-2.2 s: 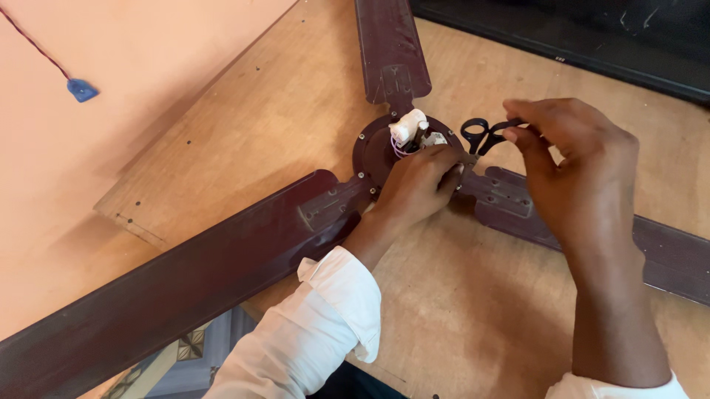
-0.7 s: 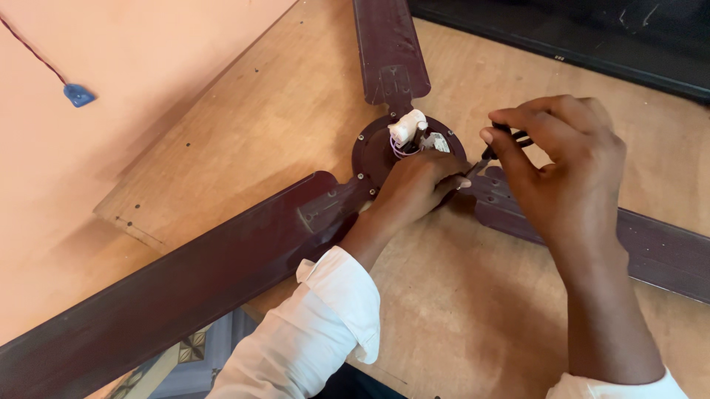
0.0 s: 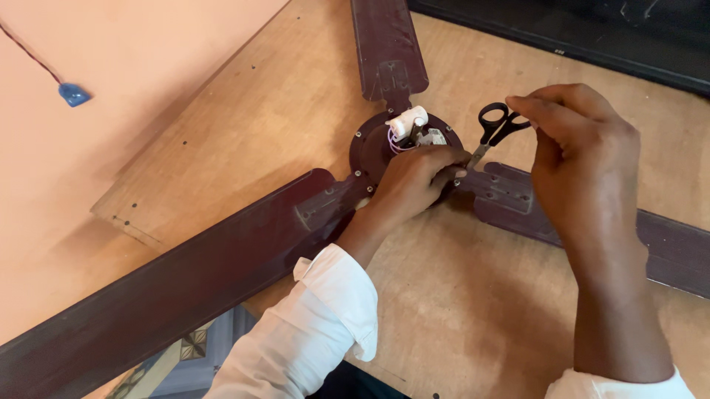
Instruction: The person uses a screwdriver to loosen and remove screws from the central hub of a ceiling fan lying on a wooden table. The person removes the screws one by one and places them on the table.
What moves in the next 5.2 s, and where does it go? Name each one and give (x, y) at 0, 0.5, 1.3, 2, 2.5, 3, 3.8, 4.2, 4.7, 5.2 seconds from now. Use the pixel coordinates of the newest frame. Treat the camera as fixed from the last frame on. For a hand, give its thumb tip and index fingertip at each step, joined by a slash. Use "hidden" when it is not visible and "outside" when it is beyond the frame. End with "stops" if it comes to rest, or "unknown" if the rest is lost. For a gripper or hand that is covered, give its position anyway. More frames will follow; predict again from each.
small black-handled scissors: (490, 135) (497, 142) (490, 151) (487, 152) (484, 153) (485, 142) (491, 143) (496, 154) (498, 150) (482, 143)
left hand: (465, 171)/(468, 157) (469, 181)/(467, 167) (474, 182)/(469, 169) (473, 181)/(468, 168) (473, 182)/(468, 169) (469, 182)/(469, 163) (439, 181)/(465, 158) (437, 177)/(464, 159) (440, 174)/(466, 157) (445, 171)/(464, 154)
right hand: (546, 114)/(518, 96) (521, 109)/(510, 93) (492, 133)/(497, 119) (486, 133)/(493, 121) (484, 135)/(490, 113) (491, 129)/(491, 117) (556, 130)/(518, 111) (519, 130)/(518, 114) (524, 131)/(512, 113) (508, 124)/(521, 112)

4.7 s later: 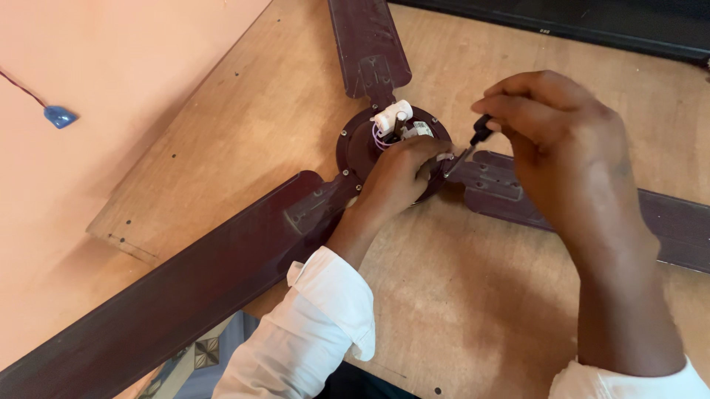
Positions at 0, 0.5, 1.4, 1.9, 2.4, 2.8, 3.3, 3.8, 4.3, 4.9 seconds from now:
small black-handled scissors: (477, 137) (461, 132) (478, 142) (472, 134) (467, 135) (466, 134) (476, 154) (471, 135) (466, 134) (475, 143)
left hand: (429, 166)/(453, 146) (434, 162)/(451, 143) (424, 166)/(450, 147) (434, 161)/(450, 145) (432, 165)/(450, 152) (433, 166)/(450, 153) (434, 177)/(452, 161) (436, 173)/(451, 159) (443, 162)/(459, 143) (446, 172)/(456, 157)
right hand: (502, 116)/(487, 99) (485, 110)/(496, 97) (489, 117)/(498, 83) (502, 116)/(489, 96) (486, 115)/(487, 98) (493, 115)/(485, 103) (483, 118)/(488, 101) (491, 113)/(488, 101) (509, 109)/(488, 99) (477, 110)/(481, 79)

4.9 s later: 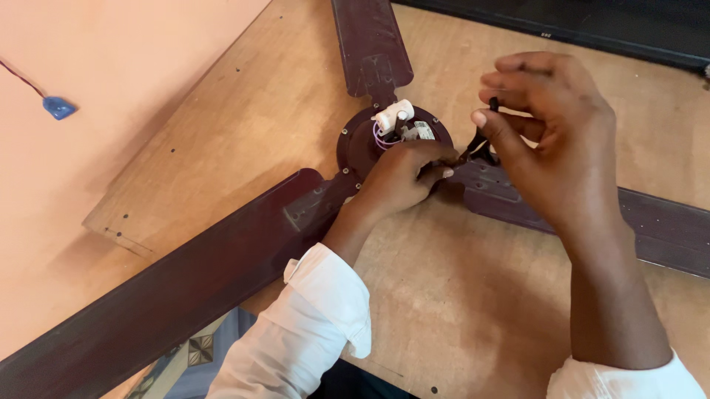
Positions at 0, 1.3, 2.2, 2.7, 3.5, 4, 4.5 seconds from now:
small black-handled scissors: (479, 141) (465, 129) (473, 129) (483, 135) (475, 134) (472, 138) (469, 124)
left hand: (447, 171)/(457, 156) (461, 167)/(453, 151) stops
right hand: (482, 108)/(487, 78) (513, 106)/(490, 91) (501, 96)/(520, 84) (500, 109)/(490, 93) (493, 113)/(476, 95) (473, 114)/(485, 99) (489, 111)/(490, 103)

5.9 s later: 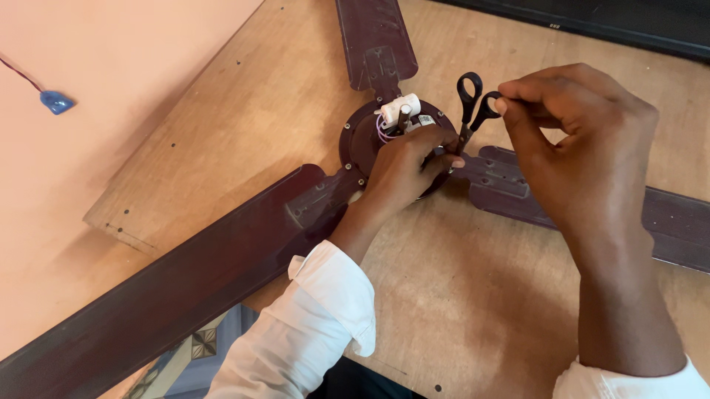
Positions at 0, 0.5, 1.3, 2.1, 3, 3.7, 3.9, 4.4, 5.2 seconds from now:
left hand: (463, 161)/(454, 144) (462, 161)/(456, 143) (459, 161)/(463, 142) (464, 159)/(462, 145) (454, 155)/(460, 146) stops
right hand: (513, 97)/(511, 90) (508, 103)/(508, 96) (505, 103)/(506, 97) (517, 92)/(511, 82) (497, 110)/(504, 96) (495, 113)/(504, 101) (496, 112)/(506, 98) (494, 107)/(507, 97) (497, 121)/(500, 107)

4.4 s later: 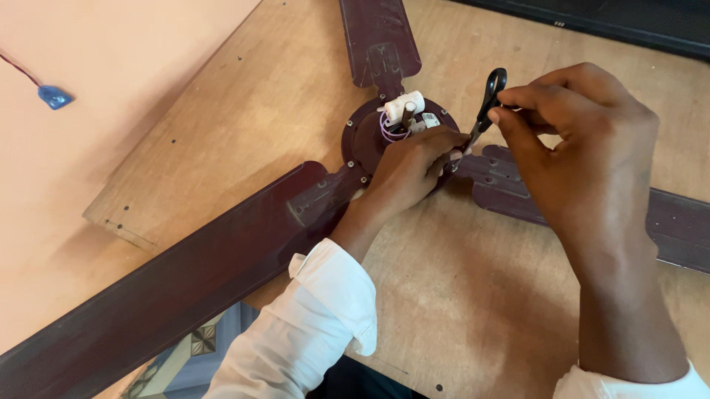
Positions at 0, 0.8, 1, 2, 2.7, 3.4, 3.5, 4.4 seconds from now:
small black-handled scissors: (487, 109) (481, 114) (480, 117) (474, 119) (470, 116) (484, 115) stops
left hand: (459, 152)/(468, 142) (454, 154)/(463, 140) (452, 155)/(464, 140) (457, 154)/(463, 139) (473, 159)/(467, 143) (467, 159)/(465, 146) stops
right hand: (502, 104)/(516, 94) (505, 118)/(508, 104) (505, 120)/(509, 106) (506, 112)/(515, 99) (504, 110)/(505, 97) (520, 100)/(526, 90) (519, 101)/(526, 89) (510, 99)/(520, 85)

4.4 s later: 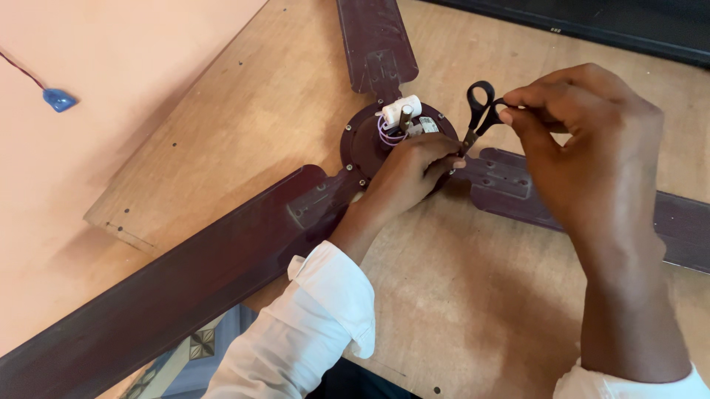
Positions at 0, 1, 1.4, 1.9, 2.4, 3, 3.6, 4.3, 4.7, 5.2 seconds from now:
small black-handled scissors: (478, 122) (489, 134) (485, 129) (469, 131) (485, 129) (494, 128) (480, 123) (489, 125) (507, 114) (488, 122)
left hand: (461, 163)/(461, 152) (444, 173)/(461, 154) (448, 172)/(462, 152) (445, 170)/(456, 157) (449, 172)/(463, 150) (446, 174)/(462, 147) (448, 171)/(461, 144) (443, 172)/(466, 140) (451, 174)/(464, 137) (456, 175)/(463, 139)
right hand: (506, 103)/(515, 90) (503, 105)/(495, 94) (520, 112)/(504, 103) (489, 122)/(486, 102) (524, 110)/(505, 97) (526, 109)/(508, 66) (513, 128)/(490, 98) (515, 101)/(499, 87) (506, 116)/(508, 78) (515, 115)/(498, 100)

